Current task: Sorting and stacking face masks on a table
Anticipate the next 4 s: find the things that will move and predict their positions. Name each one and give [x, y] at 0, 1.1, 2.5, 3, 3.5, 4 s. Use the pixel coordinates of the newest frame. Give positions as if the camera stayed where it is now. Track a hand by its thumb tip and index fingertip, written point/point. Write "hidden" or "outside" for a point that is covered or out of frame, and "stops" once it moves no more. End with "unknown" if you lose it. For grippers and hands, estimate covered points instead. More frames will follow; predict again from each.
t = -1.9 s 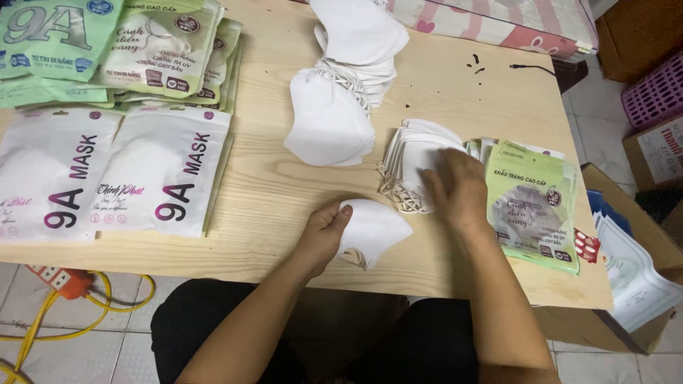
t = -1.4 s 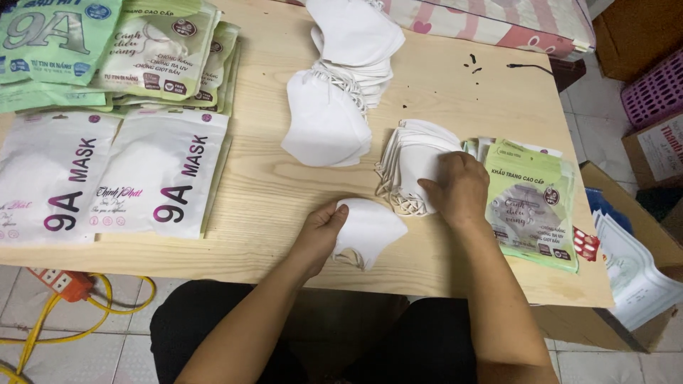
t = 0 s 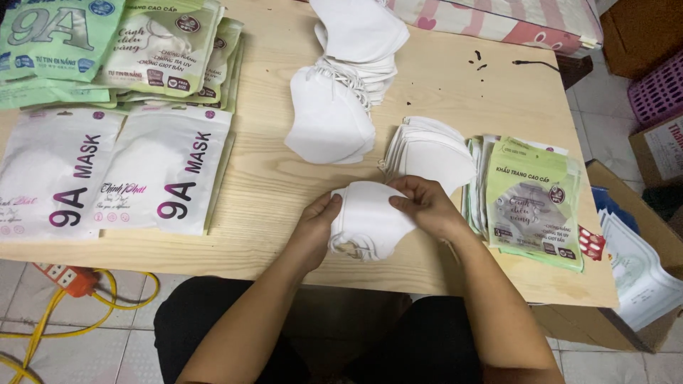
white face mask: hidden hidden [431, 164] [425, 170] [420, 169] [371, 218]
left hand: [339, 193]/[349, 187] [345, 192]/[358, 190] [340, 195]/[347, 186] [350, 203]/[355, 194] [346, 203]/[350, 192] [343, 196]/[350, 188]
right hand: [391, 199]/[385, 189] [384, 199]/[379, 199] [386, 197]/[389, 189] [425, 168]/[441, 147] [439, 164]/[444, 159] [377, 204]/[380, 203]

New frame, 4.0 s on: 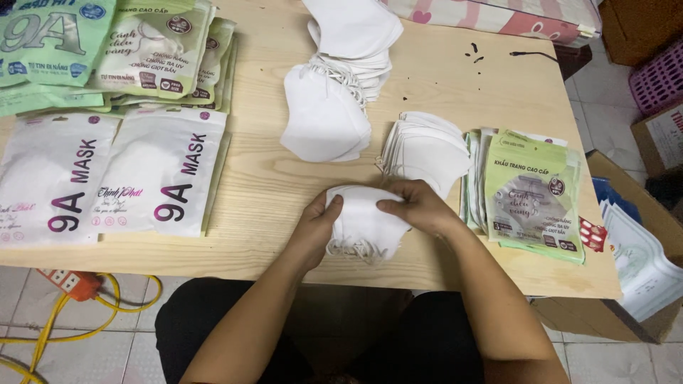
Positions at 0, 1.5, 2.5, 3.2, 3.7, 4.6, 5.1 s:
white face mask: hidden [428, 160] [428, 160] [422, 165] [420, 168] [374, 222] hidden
left hand: [340, 195]/[347, 186] [340, 194]/[349, 186] [352, 210]/[349, 179] [346, 210]/[365, 202] [347, 208]/[365, 202] [345, 203]/[351, 202] [347, 201]/[352, 197]
right hand: [374, 202]/[377, 200] [381, 199]/[383, 195] [419, 174]/[451, 133] [428, 172]/[441, 146] [441, 162]/[442, 154] [404, 176]/[406, 169] [430, 168]/[441, 154]

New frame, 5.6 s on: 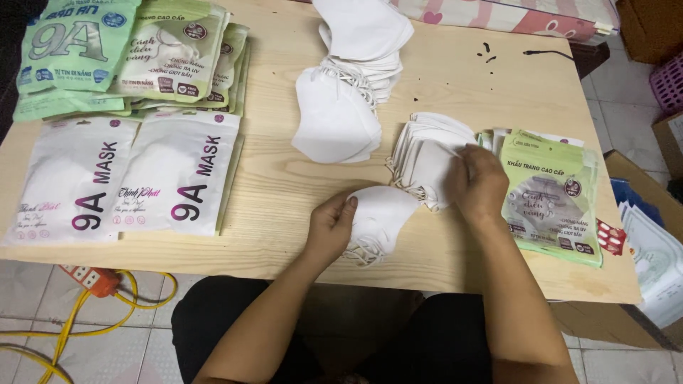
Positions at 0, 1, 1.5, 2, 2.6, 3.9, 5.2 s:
white face mask: [438, 171] [383, 217] hidden hidden hidden hidden hidden
white face mask: hidden [441, 163] [433, 167] [434, 174] [390, 217] [382, 220] hidden
right hand: [458, 157]/[460, 155] [400, 190]/[398, 182] [440, 175]/[454, 149] [460, 172]/[468, 160] [393, 206]/[393, 194] [439, 155]/[438, 145] [399, 201]/[404, 198]

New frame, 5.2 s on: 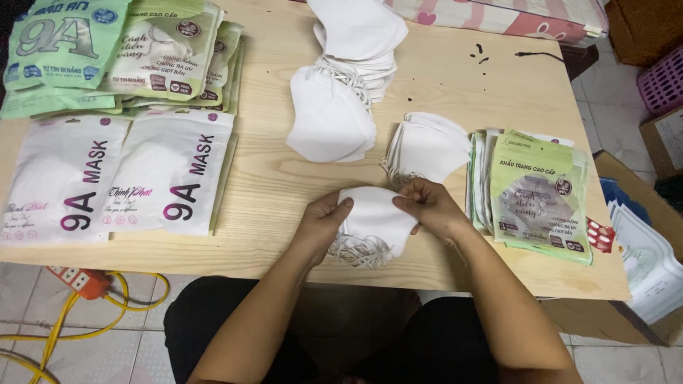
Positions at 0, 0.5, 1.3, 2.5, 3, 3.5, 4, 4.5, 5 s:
stack of white face masks: [372, 224] [372, 222] [371, 225] [372, 225] [365, 222] [373, 225] [360, 230] [421, 178] hidden
white face mask: [432, 153] [432, 153] [430, 158] [383, 215] [413, 203] [380, 213] [314, 173] [354, 199] [372, 213]
left hand: [353, 197]/[358, 191] [350, 198]/[355, 188] [345, 208]/[360, 202] [352, 195]/[356, 201] [351, 199]/[354, 191] [357, 203]/[361, 194] [267, 170]/[270, 166] [315, 180]/[316, 180] [344, 196]/[352, 190]
right hand: [394, 201]/[399, 198] [430, 165]/[457, 133] [454, 154]/[454, 152] [395, 205]/[394, 197] [430, 187]/[424, 184] [397, 194]/[394, 193] [359, 229]/[370, 186] [424, 181]/[437, 149] [447, 168]/[442, 158]

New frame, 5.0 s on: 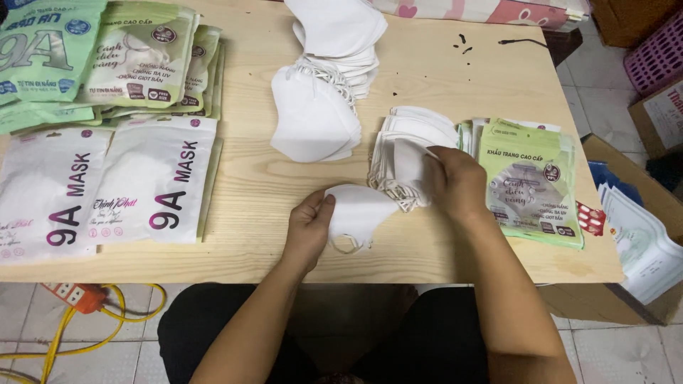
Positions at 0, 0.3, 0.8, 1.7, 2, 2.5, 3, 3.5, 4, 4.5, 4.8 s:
white face mask: [416, 163] [391, 206] [368, 218] hidden hidden hidden hidden hidden hidden hidden hidden
white face mask: hidden hidden [419, 166] [413, 167] [414, 169] [410, 176] [370, 220] hidden hidden hidden hidden
white face mask: hidden hidden hidden hidden hidden hidden [421, 163] [416, 167] [415, 167] [375, 217] [368, 218]
right hand: [432, 161]/[427, 151] [392, 192]/[391, 188] [367, 205]/[373, 205] [422, 164]/[424, 153] [427, 161]/[427, 147] [440, 156]/[434, 150] [374, 196]/[371, 191] [420, 172]/[433, 144] [440, 152]/[443, 149] [381, 197]/[383, 192] [378, 196]/[378, 192]

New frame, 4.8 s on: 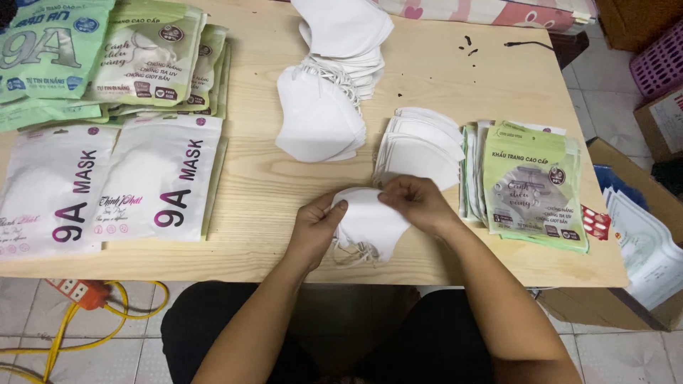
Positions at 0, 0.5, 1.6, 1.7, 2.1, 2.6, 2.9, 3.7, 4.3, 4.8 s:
white face mask: [422, 162] [417, 166] [372, 218] [372, 218] hidden hidden hidden hidden hidden hidden
white face mask: hidden hidden [421, 162] [421, 162] [416, 165] [418, 173] [380, 217] hidden hidden hidden
white face mask: hidden hidden hidden hidden hidden hidden [423, 162] [417, 165] [416, 184] [377, 216]
right hand: [383, 197]/[383, 193] [420, 176]/[433, 148] [378, 204]/[380, 200] [373, 206]/[375, 201] [423, 174]/[435, 150] [434, 169]/[442, 154] [380, 212]/[383, 197] [426, 175]/[438, 151] [433, 173]/[437, 166] [380, 205]/[383, 197]

